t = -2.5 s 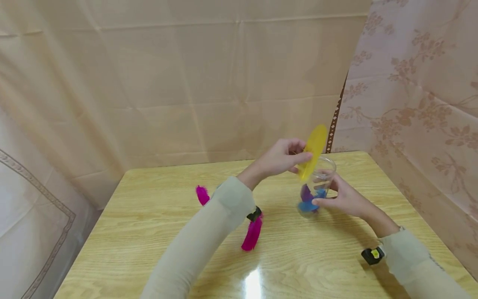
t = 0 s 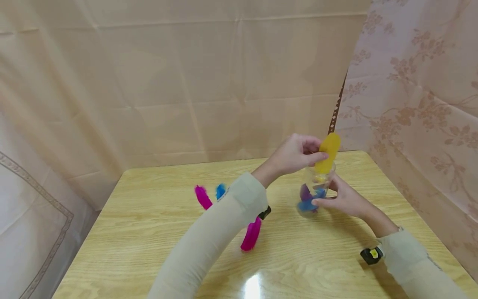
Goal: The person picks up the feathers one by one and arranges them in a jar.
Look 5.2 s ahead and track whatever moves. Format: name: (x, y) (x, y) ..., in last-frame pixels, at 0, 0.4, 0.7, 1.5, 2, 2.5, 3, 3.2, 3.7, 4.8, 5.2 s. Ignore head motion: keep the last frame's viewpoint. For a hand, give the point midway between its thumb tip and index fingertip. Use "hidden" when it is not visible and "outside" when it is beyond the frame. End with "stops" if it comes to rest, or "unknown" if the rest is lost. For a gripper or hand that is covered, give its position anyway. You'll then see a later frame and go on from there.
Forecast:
yellow feather: (327, 154) (326, 157) (326, 158) (314, 199) stops
left hand: (329, 156) (326, 157) (327, 158) (323, 160) (322, 162) (320, 162) (313, 163) (306, 164) (298, 180) (264, 216) (262, 222)

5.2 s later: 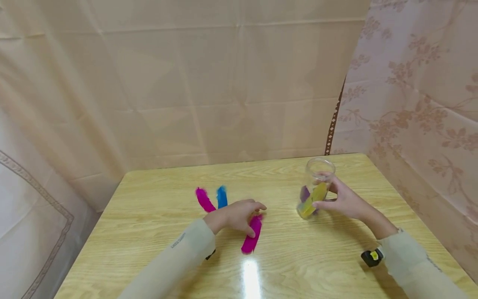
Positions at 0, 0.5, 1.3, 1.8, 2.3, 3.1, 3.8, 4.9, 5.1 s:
magenta feather: (252, 235) (253, 234) (252, 235) (253, 235) (253, 235) (253, 236) (255, 220) (258, 212) (260, 206)
left hand: (262, 222) (260, 226) (259, 227) (259, 227) (261, 227) (261, 228) (261, 210) (262, 202) (264, 196)

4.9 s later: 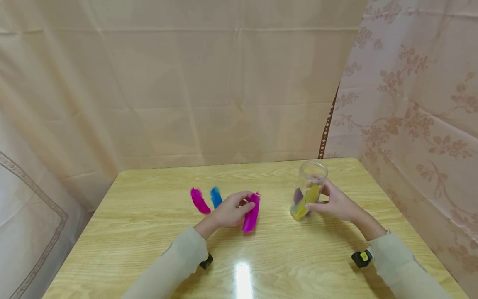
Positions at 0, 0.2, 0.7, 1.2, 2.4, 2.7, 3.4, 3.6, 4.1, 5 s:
magenta feather: (252, 213) (254, 207) (263, 201) (270, 192) (273, 181) (277, 180) (297, 173) (300, 170) (309, 160) (317, 162)
left hand: (256, 203) (259, 198) (268, 190) (276, 183) (282, 169) (285, 168) (301, 167) (304, 163) (313, 155) (321, 157)

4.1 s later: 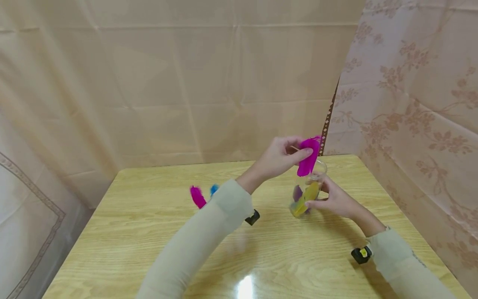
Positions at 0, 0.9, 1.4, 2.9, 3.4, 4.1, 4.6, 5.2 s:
magenta feather: (309, 157) (318, 159) (317, 162) (303, 198) stops
left hand: (313, 152) (322, 155) (321, 156) (319, 161) (318, 162) (317, 162) (311, 166) (261, 178)

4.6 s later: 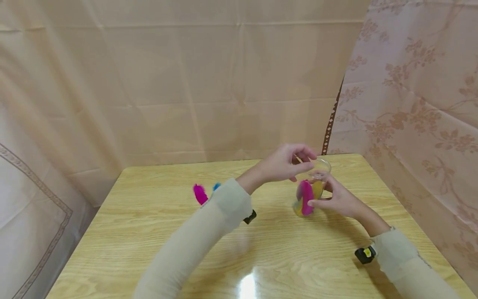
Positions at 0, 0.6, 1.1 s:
left hand: (315, 165) (265, 177) (223, 198)

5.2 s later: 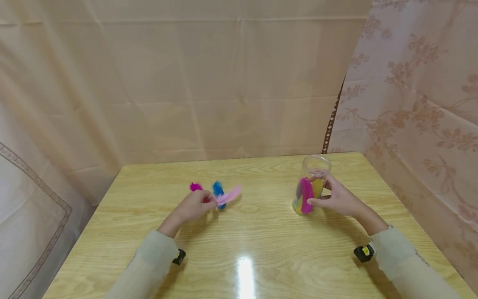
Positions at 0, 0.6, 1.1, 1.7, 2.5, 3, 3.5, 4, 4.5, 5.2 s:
light pink feather: (229, 196) (229, 193) (233, 192) (236, 188) (239, 180) (243, 179) (251, 181) (262, 176) (281, 172) (299, 170)
left hand: (216, 206) (217, 201) (222, 197) (225, 192) (227, 188) (231, 186) (237, 185) (248, 177) (268, 171) (293, 157)

